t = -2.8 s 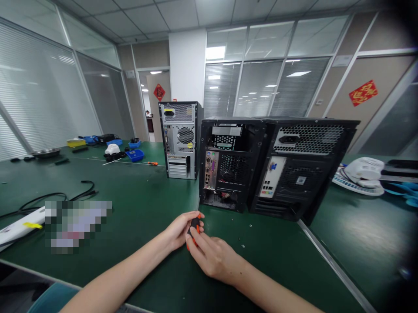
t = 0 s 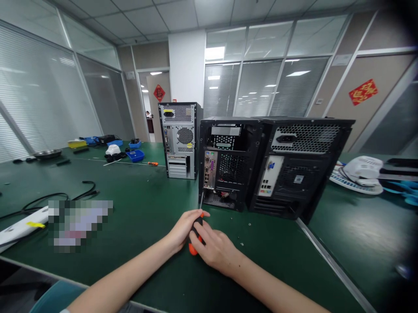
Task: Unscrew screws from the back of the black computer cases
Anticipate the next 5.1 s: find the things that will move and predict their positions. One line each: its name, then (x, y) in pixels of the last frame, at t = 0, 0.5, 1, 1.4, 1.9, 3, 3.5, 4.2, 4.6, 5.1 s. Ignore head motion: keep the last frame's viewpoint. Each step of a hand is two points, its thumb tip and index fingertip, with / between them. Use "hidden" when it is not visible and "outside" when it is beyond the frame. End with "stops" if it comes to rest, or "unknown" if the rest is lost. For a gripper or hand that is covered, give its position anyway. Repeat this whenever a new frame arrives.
orange and black screwdriver: (197, 227) (221, 212) (252, 215) (254, 219) (255, 216) (256, 216) (255, 216) (255, 217) (252, 217) (268, 207)
left hand: (204, 209)/(208, 215) (213, 206)/(216, 214) (236, 231)/(239, 227) (241, 241)/(241, 239) unknown
right hand: (198, 241)/(190, 233) (224, 221)/(227, 220) (256, 219)/(250, 212) (257, 223)/(253, 218) (258, 221)/(254, 215) (262, 224)/(256, 209) (262, 224)/(256, 209) (264, 224)/(255, 210) (259, 225)/(254, 211) (269, 216)/(270, 205)

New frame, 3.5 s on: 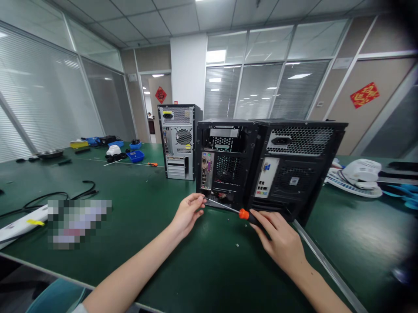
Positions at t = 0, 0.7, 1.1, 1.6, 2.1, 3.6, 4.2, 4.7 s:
orange and black screwdriver: (248, 217) (248, 217) (246, 217) (262, 208) (274, 206) (273, 206) (268, 196) (266, 194)
left hand: (205, 197)/(203, 197) (207, 198)/(205, 199) (205, 196)/(203, 197) (209, 187)/(208, 187) (243, 160)/(235, 152) (252, 155)/(242, 155) stops
right hand: (255, 225)/(249, 209) (257, 225)/(248, 210) (252, 225)/(248, 212) (262, 217)/(263, 205) (274, 214)/(274, 206) (269, 206)/(267, 209) (267, 191)/(255, 192) (266, 188)/(254, 190)

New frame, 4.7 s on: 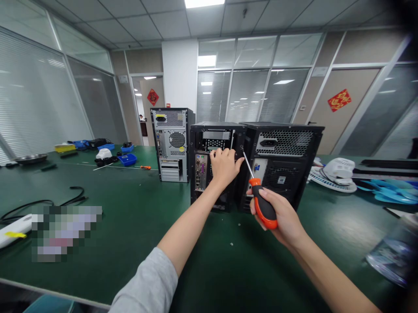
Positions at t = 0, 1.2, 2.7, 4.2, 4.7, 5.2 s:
orange and black screwdriver: (259, 194) (257, 192) (261, 171) (254, 170) (245, 166) (246, 166)
left hand: (243, 158)/(234, 157) (242, 158)/(233, 156) (243, 157)/(235, 157) (245, 162)/(245, 157) (242, 161)/(242, 156) (239, 162)/(245, 155)
right hand: (258, 189)/(248, 191) (258, 188)/(247, 189) (256, 172)/(258, 163) (245, 175)/(250, 156) (247, 162)/(253, 175) (256, 185)/(237, 177)

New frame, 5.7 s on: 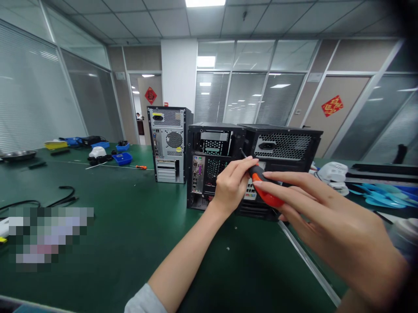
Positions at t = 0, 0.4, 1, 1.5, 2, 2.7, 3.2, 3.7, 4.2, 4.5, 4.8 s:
orange and black screwdriver: (259, 177) (257, 173) (252, 173) (254, 174) (257, 175) (258, 174) (257, 173) (260, 171) (259, 173) stops
left hand: (249, 172)/(259, 162) (251, 175)/(247, 165) (238, 169)/(252, 184) (243, 162)/(266, 165) (247, 163)/(267, 160) (247, 167)/(260, 163) (248, 165)/(260, 164) (249, 162)/(261, 167) (250, 159)/(260, 168) (248, 158)/(259, 171) (246, 159)/(258, 169)
right hand: (282, 198)/(254, 185) (277, 196)/(256, 180) (262, 197)/(250, 173) (264, 198)/(253, 176) (259, 195)/(261, 186) (253, 183)/(275, 199) (276, 190)/(261, 170) (280, 192)/(256, 176) (270, 192)/(258, 174) (268, 191)/(258, 174) (268, 189)/(263, 172)

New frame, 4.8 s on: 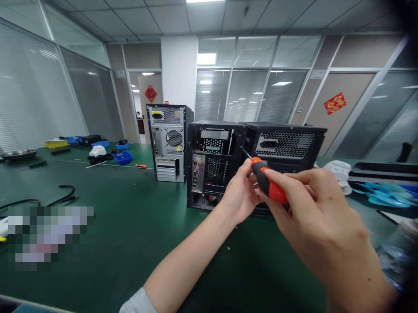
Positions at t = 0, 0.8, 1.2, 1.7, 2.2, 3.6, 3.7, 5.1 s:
left hand: (249, 158)/(262, 168) (252, 164)/(266, 166) (249, 164)/(264, 165) (255, 166)/(267, 170) (257, 168)/(272, 165) (255, 162)/(268, 166) (254, 162)/(267, 166) (253, 158)/(264, 171)
right hand: (276, 191)/(270, 172) (260, 180)/(279, 170) (259, 179)/(273, 173) (276, 171)/(290, 189) (268, 172)/(298, 202) (264, 180)/(291, 212) (263, 180)/(289, 210) (260, 191)/(275, 174)

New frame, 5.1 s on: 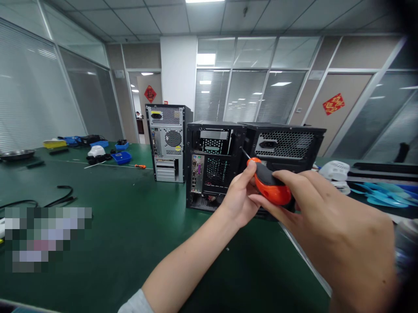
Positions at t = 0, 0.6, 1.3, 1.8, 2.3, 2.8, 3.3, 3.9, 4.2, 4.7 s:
left hand: (252, 160)/(264, 174) (253, 157)/(260, 171) (255, 157)/(260, 175) (256, 157)/(261, 172) (255, 157)/(267, 173) (252, 159)/(267, 170) (250, 164)/(266, 168) (250, 166)/(267, 166) stops

